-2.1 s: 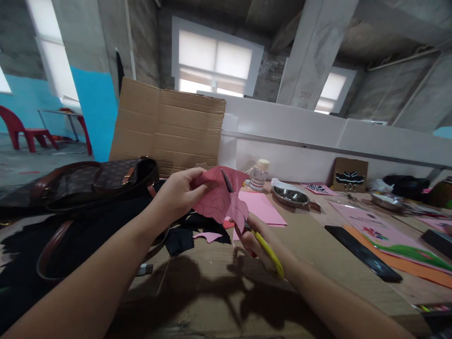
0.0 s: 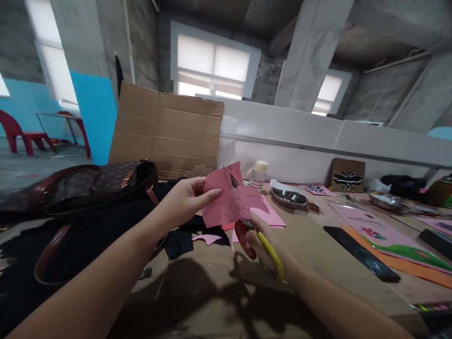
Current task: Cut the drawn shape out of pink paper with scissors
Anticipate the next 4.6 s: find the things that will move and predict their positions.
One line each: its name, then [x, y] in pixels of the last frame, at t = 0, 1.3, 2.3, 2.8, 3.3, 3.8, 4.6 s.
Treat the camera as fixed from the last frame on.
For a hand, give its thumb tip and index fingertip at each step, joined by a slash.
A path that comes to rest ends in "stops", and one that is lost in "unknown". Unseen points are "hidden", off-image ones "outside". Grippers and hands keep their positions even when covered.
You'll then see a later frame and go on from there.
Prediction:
left hand: [226, 191]/[226, 190] [224, 192]/[224, 193] [223, 192]/[223, 193] [224, 191]/[223, 193] [222, 190]/[219, 195] [219, 187]/[217, 187] [220, 193]/[215, 198]

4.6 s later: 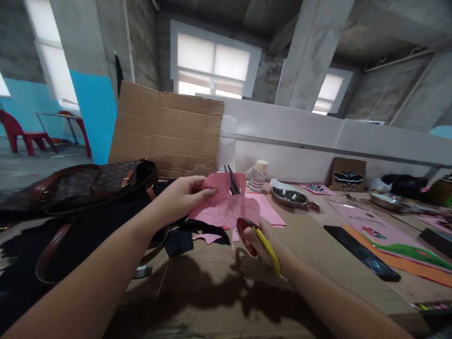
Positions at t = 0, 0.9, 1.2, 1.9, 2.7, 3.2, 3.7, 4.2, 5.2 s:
pink paper with drawn outline: [222, 202] [223, 201] [221, 200] [238, 226] [242, 195] [218, 162] [214, 159] [222, 165] [226, 169]
scissors with yellow and red handles: [247, 221] [247, 220] [248, 218] [255, 200] [271, 199] [246, 208] [242, 211] stops
left hand: [220, 192]/[215, 197] [219, 191]/[215, 196] [216, 188]/[213, 190] [235, 214]/[248, 206] [235, 184]/[230, 189] [208, 155]/[204, 159] [202, 153]/[199, 156] [213, 159]/[209, 162] [217, 162]/[213, 165]
right hand: [243, 226]/[244, 233] [238, 227]/[240, 229] [237, 223]/[245, 227] [246, 212]/[245, 200] [257, 203]/[258, 193] [238, 217]/[237, 210] [235, 221]/[232, 214] stops

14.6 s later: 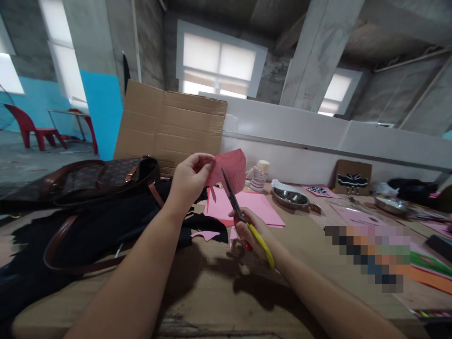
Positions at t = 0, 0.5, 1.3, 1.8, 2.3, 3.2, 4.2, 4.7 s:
left hand: [215, 162]/[215, 161] [215, 163]/[215, 161] [216, 162]/[215, 160] [215, 162]/[215, 161] [215, 162]/[215, 161] [211, 153]/[214, 158] [218, 162]/[215, 159] [220, 169]/[220, 161]

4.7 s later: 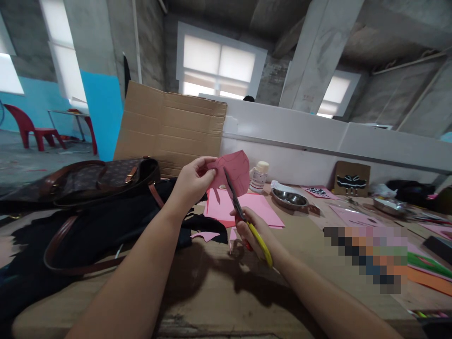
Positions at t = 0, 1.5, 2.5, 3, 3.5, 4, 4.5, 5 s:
left hand: [220, 170]/[220, 162] [224, 172]/[223, 162] [224, 171]/[222, 162] [227, 172]/[223, 163] [232, 172]/[225, 173] stops
right hand: [235, 220]/[231, 217] [235, 220]/[232, 218] [234, 220]/[232, 219] [240, 219]/[233, 215] [244, 218]/[235, 212] stops

